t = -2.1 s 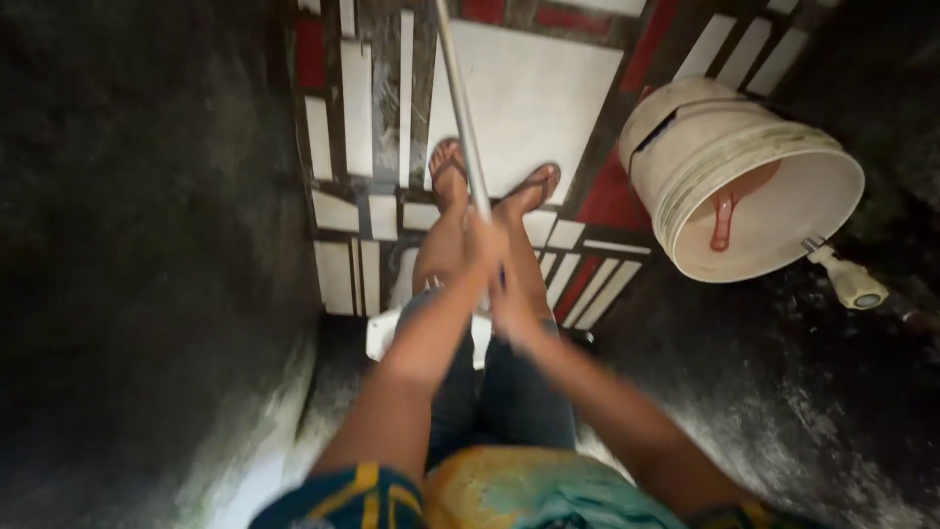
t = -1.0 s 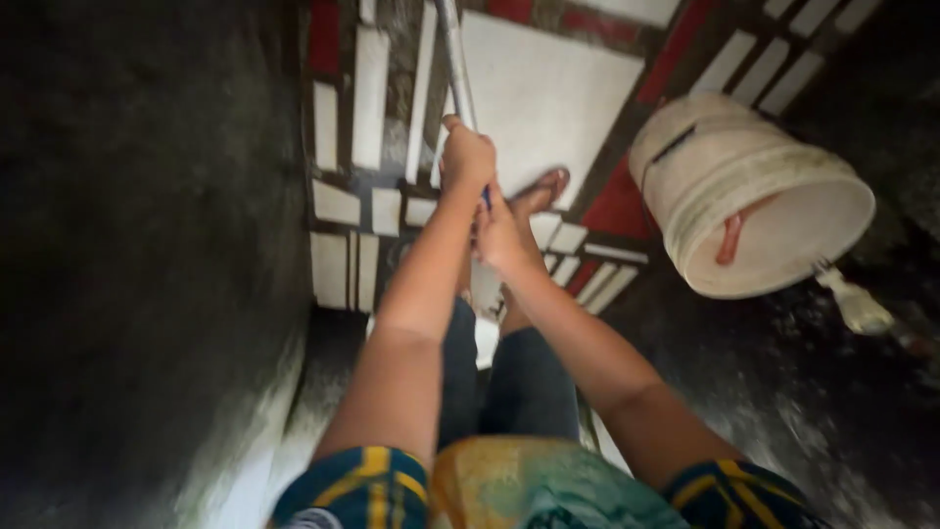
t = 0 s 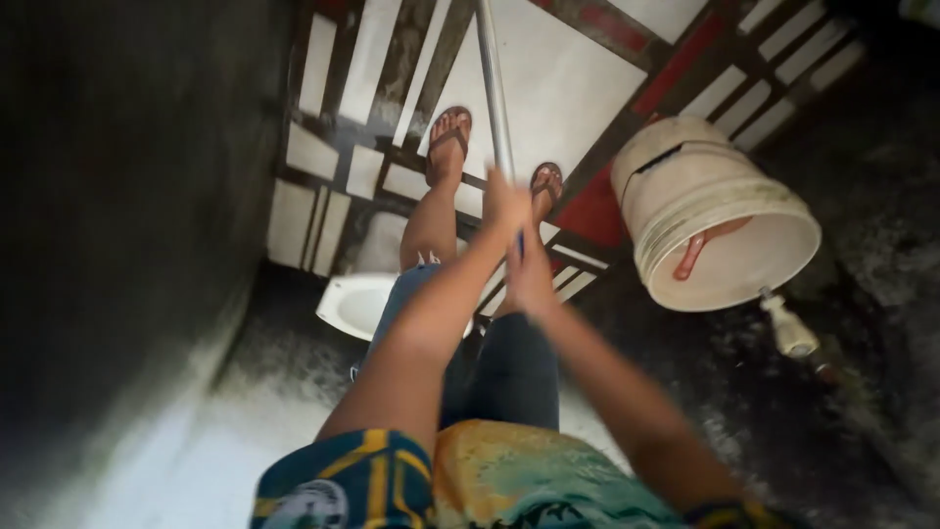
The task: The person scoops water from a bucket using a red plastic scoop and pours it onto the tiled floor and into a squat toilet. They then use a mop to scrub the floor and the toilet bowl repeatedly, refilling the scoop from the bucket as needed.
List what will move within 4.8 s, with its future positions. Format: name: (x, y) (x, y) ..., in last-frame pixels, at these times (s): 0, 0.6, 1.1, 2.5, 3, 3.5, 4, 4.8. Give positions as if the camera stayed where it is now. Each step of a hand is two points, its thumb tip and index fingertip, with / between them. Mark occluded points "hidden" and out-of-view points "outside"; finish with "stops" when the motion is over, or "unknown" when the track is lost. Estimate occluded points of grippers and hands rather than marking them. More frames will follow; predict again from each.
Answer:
long-handled scrub brush: (493, 88) (503, 207) (507, 241) (466, 259) (437, 257) (500, 253) (572, 253) (695, 226)
red plastic scoop: (711, 235) (711, 235) (711, 235) (711, 235) (711, 235) (711, 235) (711, 235) (700, 205)
left hand: (521, 194)/(498, 179) (560, 275)/(533, 258) (556, 275)/(530, 263) (533, 291)/(509, 284) (525, 300)/(501, 293) (547, 292)/(534, 287) (574, 317)/(563, 299) (705, 252)/(690, 250)
right hand: (518, 248)/(531, 221) (562, 333)/(571, 299) (574, 352)/(577, 320) (538, 363)/(542, 330) (516, 358)/(515, 330) (555, 370)/(561, 345) (561, 375)/(572, 356) (679, 243)/(688, 242)

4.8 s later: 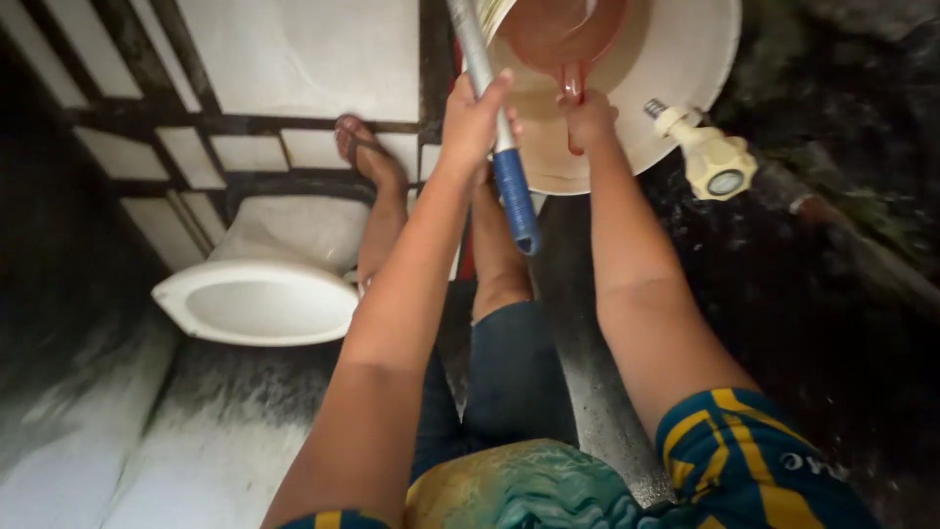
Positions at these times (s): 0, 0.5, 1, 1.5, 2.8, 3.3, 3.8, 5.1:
long-handled scrub brush: (470, 37) (460, 0) outside outside outside (207, 69) (351, 32) (242, 121)
red plastic scoop: (566, 26) (543, 24) (554, 77) (567, 0) hidden (566, 67) (611, 67) (340, 9)
left hand: (505, 75)/(493, 83) (500, 59)/(489, 77) (497, 60)/(488, 72) outside outside (311, 230)/(267, 174) (385, 200)/(352, 142) (335, 257)/(305, 215)
right hand: (564, 98)/(582, 94) (538, 77)/(540, 80) (557, 159)/(558, 171) (563, 160)/(563, 167) unknown

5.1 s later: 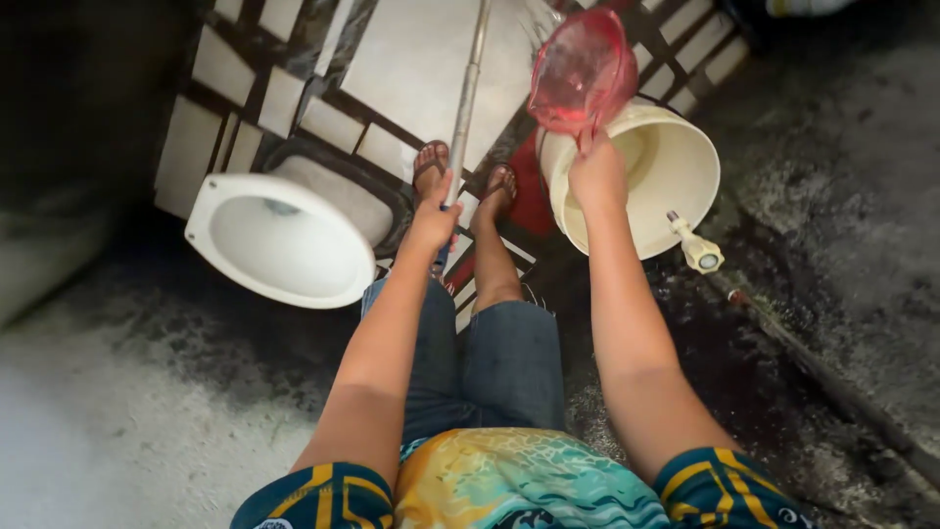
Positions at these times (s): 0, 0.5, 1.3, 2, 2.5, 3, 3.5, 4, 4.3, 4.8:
long-handled scrub brush: (467, 96) (332, 118) (504, 103) (567, 114) (592, 110) (662, 92) outside outside outside outside
red plastic scoop: (582, 76) (404, 30) (608, 127) (620, 155) (621, 177) (699, 159) (811, 7) outside outside outside
left hand: (461, 206)/(450, 171) (372, 212)/(351, 187) (484, 199)/(474, 161) (524, 190)/(535, 147) (544, 201)/(542, 161) (597, 175)/(599, 136) (643, 81)/(640, 45) outside outside outside
right hand: (583, 140)/(585, 132) (441, 80)/(440, 39) (605, 171)/(601, 178) (598, 165)/(595, 170) (608, 229)/(598, 223) (650, 210)/(651, 198) (788, 53)/(761, 72) outside outside outside

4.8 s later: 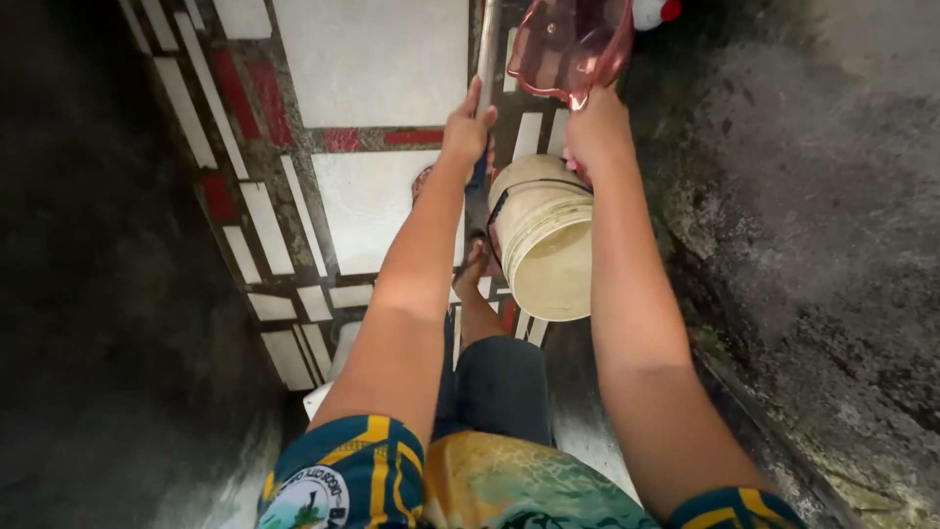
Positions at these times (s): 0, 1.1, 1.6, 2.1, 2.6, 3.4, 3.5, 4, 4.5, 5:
long-handled scrub brush: (488, 44) (505, 235) (503, 239) (435, 221) (275, 82) (270, 152) (261, 123) (330, 73) (442, 121) (472, 178)
red plastic scoop: (570, 47) (545, 220) (547, 244) (517, 240) (341, 72) (255, 6) outside (465, 37) (562, 217) (569, 274)
left hand: (490, 127)/(473, 99) (503, 316)/(485, 286) (496, 314)/(480, 283) (453, 310)/(429, 278) (311, 149)/(285, 117) (314, 235)/(288, 209) (307, 208)/(283, 179) (356, 157)/(336, 120) (443, 185)/(428, 155) (469, 245)/(454, 215)
right hand: (580, 103)/(573, 104) (541, 241)/(541, 239) (564, 292)/(556, 296) (530, 314)/(528, 293) (361, 146)/(366, 155) (229, 36)/(231, 13) (253, 27)/(262, 1) (449, 113)/(457, 90) (554, 285)/(557, 273) (572, 318)/(569, 327)

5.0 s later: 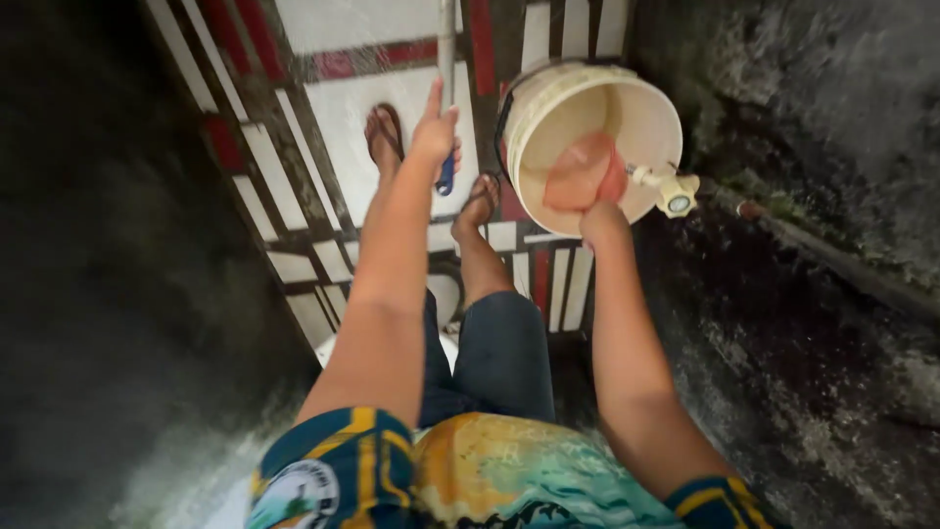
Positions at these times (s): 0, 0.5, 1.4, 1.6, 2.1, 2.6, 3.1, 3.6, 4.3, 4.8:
long-handled scrub brush: (446, 44) (441, 91) (369, 199) (321, 129) (294, 157) (302, 139) (417, 110) (469, 110) (462, 144) (483, 113)
red plastic scoop: (586, 173) (573, 135) stops
left hand: (453, 133)/(435, 100) (467, 153)/(446, 127) (415, 204)/(385, 184) (376, 166)/(336, 144) (352, 200)/(319, 183) (362, 187)/(330, 166) (443, 169)/(419, 131) (476, 187)/(470, 151) (490, 165)/(475, 127) (493, 165)/(481, 120)
right hand: (590, 219)/(588, 234) (503, 193)/(503, 176) (415, 305)/(415, 268) (376, 230)/(370, 193) (365, 262)/(362, 224) (370, 232)/(366, 196) (438, 228)/(451, 193) (443, 250)/(470, 228) (461, 254)/(480, 218) (467, 211)/(495, 177)

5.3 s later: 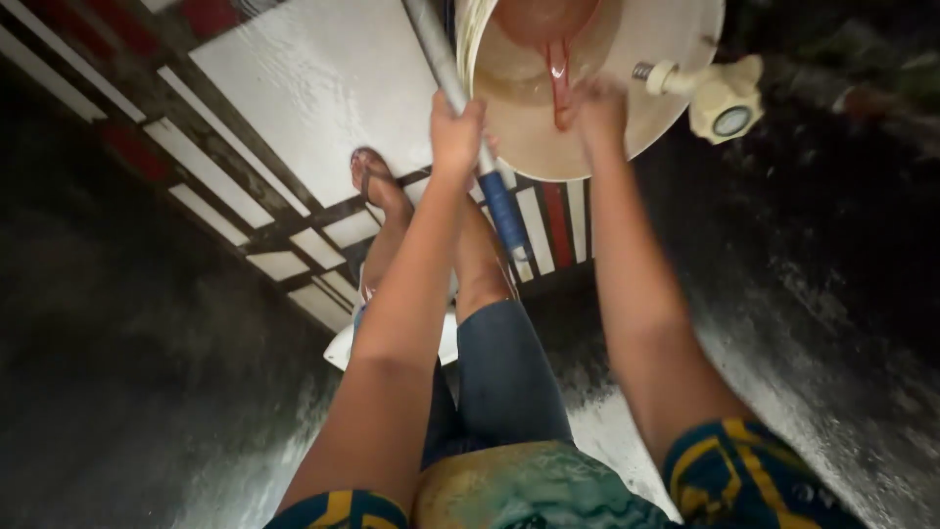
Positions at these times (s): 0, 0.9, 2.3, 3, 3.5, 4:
long-handled scrub brush: (441, 59) (450, 84) outside hidden outside outside
red plastic scoop: (546, 21) (523, 57) outside hidden hidden hidden
left hand: (483, 109)/(466, 99) (487, 114)/(468, 116) outside outside outside outside
right hand: (574, 91)/(571, 94) (533, 77)/(537, 95) (427, 65)/(451, 128) unknown

